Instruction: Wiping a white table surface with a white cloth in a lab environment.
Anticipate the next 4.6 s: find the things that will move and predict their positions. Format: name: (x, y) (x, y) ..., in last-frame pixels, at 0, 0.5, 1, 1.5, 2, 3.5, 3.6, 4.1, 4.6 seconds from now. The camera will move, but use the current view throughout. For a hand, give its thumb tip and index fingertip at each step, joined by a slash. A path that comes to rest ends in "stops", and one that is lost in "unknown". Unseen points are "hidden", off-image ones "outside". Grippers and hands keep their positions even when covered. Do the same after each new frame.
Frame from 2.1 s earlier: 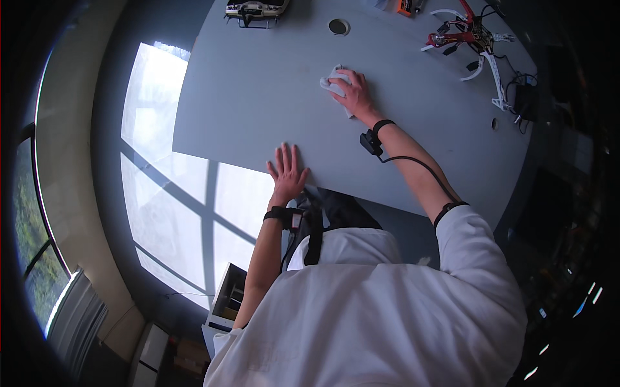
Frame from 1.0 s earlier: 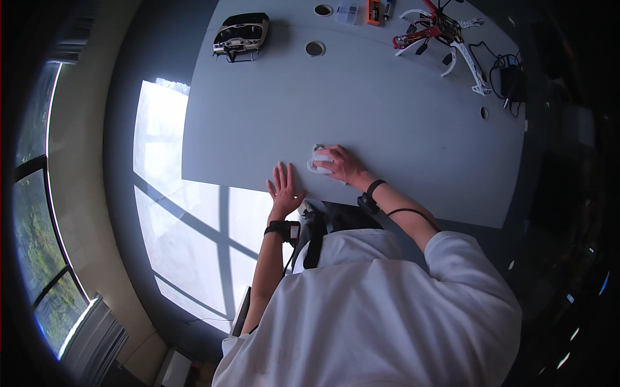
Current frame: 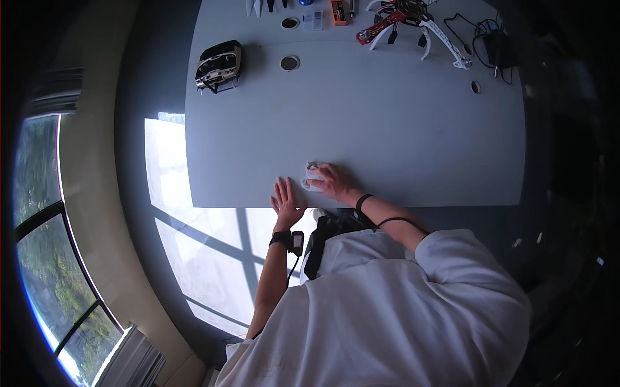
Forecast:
white cloth: (312, 177) (363, 112) (446, 124) (371, 67) (310, 65) (333, 65) (329, 69) (306, 198) (289, 102)
right hand: (318, 190)/(310, 183) (362, 121)/(361, 110) (441, 120)/(449, 117) (363, 70)/(368, 62) (309, 74)/(305, 64) (330, 71)/(329, 59) (328, 76)/(325, 64) (313, 201)/(303, 205) (294, 111)/(284, 105)

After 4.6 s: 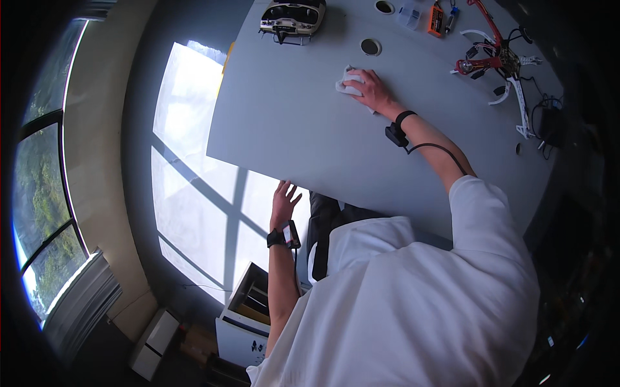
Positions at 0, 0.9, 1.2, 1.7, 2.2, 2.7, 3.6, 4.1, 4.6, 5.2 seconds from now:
white cloth: (352, 83) (301, 175) (317, 100) (331, 69) (281, 167) (285, 75) (273, 158) (268, 55) (250, 124) (279, 148)
left hand: (288, 182)/(290, 175) (274, 179)/(295, 173) (274, 182)/(295, 177) (272, 179)/(298, 175) (268, 181)/(299, 174) (270, 181)/(301, 173) (269, 179)/(303, 170) (272, 180)/(304, 170) (282, 176)/(302, 171) (289, 182)/(300, 171)
right hand: (352, 94)/(346, 84) (308, 182)/(297, 179) (319, 110)/(312, 100) (327, 77)/(325, 67) (289, 170)/(277, 166) (288, 87)/(278, 79) (281, 163)/(266, 158) (264, 61)/(260, 52) (259, 130)/(247, 126) (287, 153)/(273, 151)

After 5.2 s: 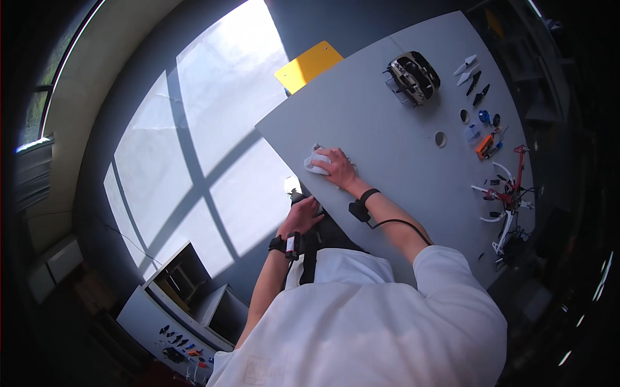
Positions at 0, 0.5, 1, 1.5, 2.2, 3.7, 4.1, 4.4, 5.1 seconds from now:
white cloth: (319, 163) (354, 84) (292, 127) (293, 147) (333, 92) (294, 155) (300, 147) (343, 103) (287, 147)
left hand: (312, 197)/(322, 193) (309, 199)/(321, 196) (266, 178)/(282, 176) (255, 147)/(269, 147) (233, 98)/(247, 109) outside/(316, 9) (357, 1)/(354, 16) outside/(373, 4) (411, 3)/(401, 14)
right hand: (321, 171)/(314, 162) (348, 88)/(350, 79) (294, 135)/(291, 123) (294, 159)/(287, 146) (326, 98)/(333, 88) (293, 148)/(302, 157) (303, 142)/(308, 153) (341, 96)/(350, 105) (291, 139)/(289, 151)

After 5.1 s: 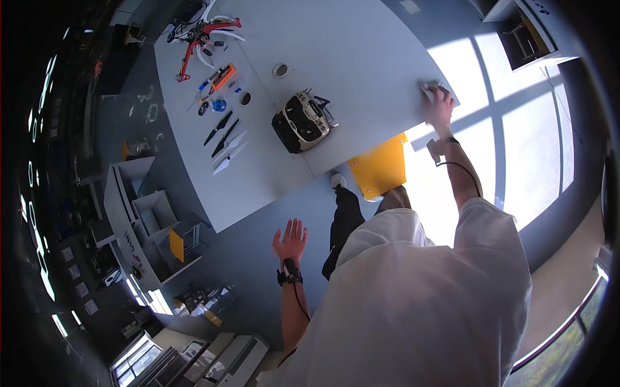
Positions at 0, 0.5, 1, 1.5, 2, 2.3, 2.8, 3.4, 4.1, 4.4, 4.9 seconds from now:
white cloth: (430, 92) (364, 133) (413, 106) (433, 115) (364, 155) (411, 128) (339, 158) (367, 143) (418, 125) (377, 148) (312, 183)
left hand: (278, 230)/(290, 220) (257, 216)/(269, 208) (264, 202)/(277, 198) (265, 197)/(277, 194) (265, 183)/(278, 181) (262, 191)/(275, 189) (255, 196)/(267, 193) (257, 193)/(267, 192) (260, 192)/(269, 193) (264, 194)/(273, 194) (246, 200)/(256, 199)
right hand: (426, 99)/(430, 87) (361, 145)/(360, 131) (406, 117)/(411, 103) (447, 110)/(449, 119) (369, 150)/(381, 157) (409, 122)/(425, 124) (332, 170)/(331, 155) (359, 157)/(364, 141) (420, 119)/(435, 127) (377, 142)/(394, 149) (307, 177)/(324, 183)

